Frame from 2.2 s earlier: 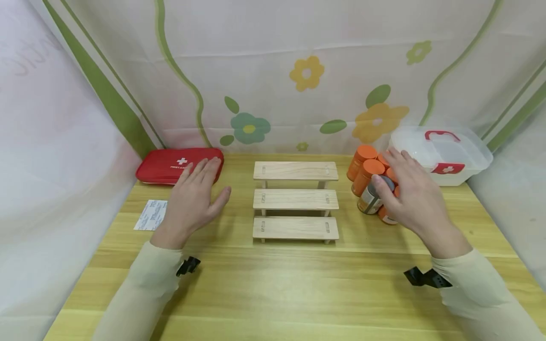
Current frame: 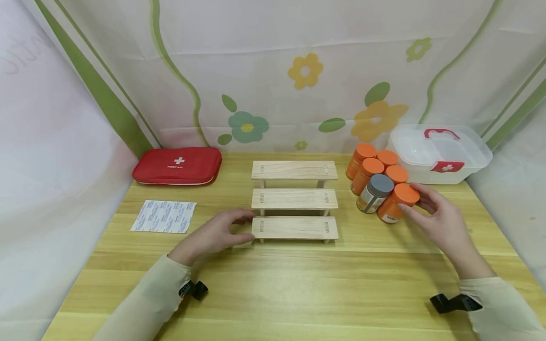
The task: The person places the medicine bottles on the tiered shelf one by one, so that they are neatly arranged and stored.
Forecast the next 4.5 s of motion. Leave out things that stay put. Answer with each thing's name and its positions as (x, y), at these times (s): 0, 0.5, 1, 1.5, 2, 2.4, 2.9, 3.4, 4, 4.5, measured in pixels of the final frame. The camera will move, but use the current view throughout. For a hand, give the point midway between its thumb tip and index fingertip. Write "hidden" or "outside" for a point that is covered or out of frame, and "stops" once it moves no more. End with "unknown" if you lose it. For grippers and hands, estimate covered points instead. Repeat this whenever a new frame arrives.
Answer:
orange medicine bottle: (398, 203) (400, 203) (413, 198) (420, 184) (400, 173) (378, 166) (348, 157) (322, 152) (294, 149) (275, 149)
right hand: (409, 195) (411, 197) (429, 191) (437, 176) (419, 165) (395, 155) (363, 145) (335, 142) (305, 138) (284, 138)

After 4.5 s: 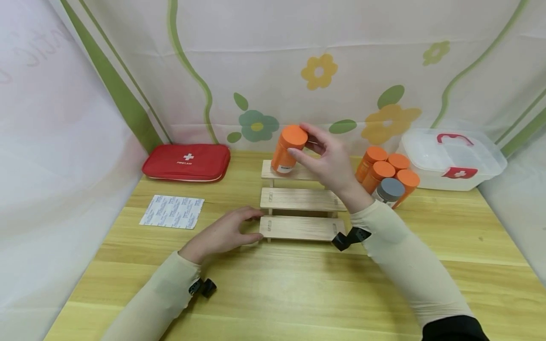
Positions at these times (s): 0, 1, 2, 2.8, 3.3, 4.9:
orange medicine bottle: (288, 149) (275, 150) stops
right hand: (296, 138) (276, 139) (311, 150) (370, 167) (399, 181) (397, 195)

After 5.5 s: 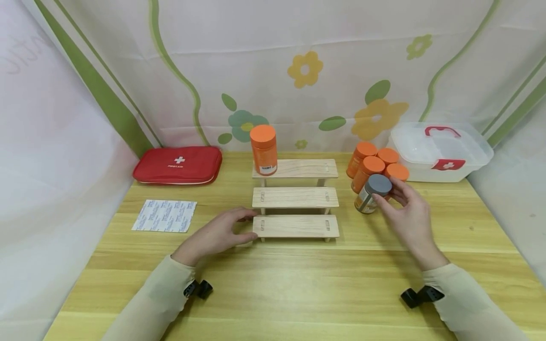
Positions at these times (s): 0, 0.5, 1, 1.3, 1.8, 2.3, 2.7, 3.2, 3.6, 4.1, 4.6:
gray-capped medicine bottle: (372, 193) (373, 191) (376, 177) (372, 165) (352, 150) (331, 149) stops
right hand: (385, 186) (387, 185) (392, 169) (389, 158) (368, 141) (344, 138) (337, 140) (337, 139) (337, 139) (345, 143) (380, 151)

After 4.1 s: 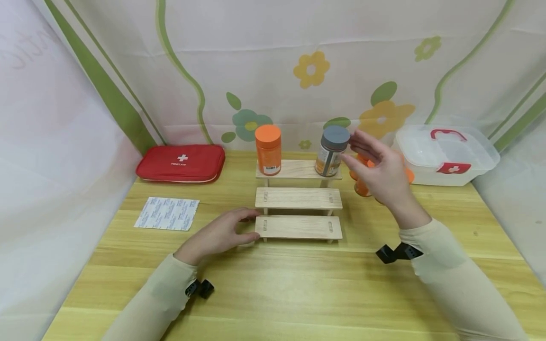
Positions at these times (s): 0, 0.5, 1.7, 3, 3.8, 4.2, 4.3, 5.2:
orange medicine bottle: (409, 176) (409, 176) (409, 176) (399, 185) (409, 185) hidden hidden hidden
right hand: (350, 144) (386, 153) (416, 178) (409, 176) (424, 180) (419, 179) (416, 178) (389, 175)

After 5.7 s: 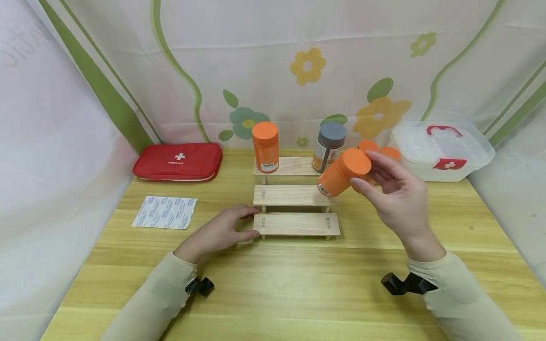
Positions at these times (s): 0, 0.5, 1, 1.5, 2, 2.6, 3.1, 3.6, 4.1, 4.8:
orange medicine bottle: (343, 172) (316, 173) (290, 175) (276, 177) (269, 179) stops
right hand: (363, 170) (332, 168) (303, 170) (285, 171) (273, 172) (270, 172) (272, 174) (295, 176) (322, 177) (364, 182)

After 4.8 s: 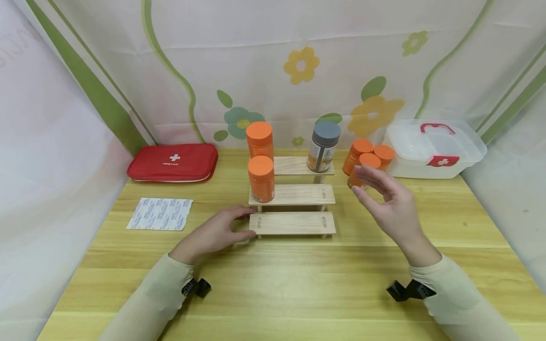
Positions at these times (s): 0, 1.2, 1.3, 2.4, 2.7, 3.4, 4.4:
orange medicine bottle: (363, 170) (363, 170) (363, 170) (356, 172) (356, 172) (366, 171) (350, 172)
right hand: (359, 180) (377, 169) (377, 169) (366, 163) (367, 163) (380, 164) (367, 166)

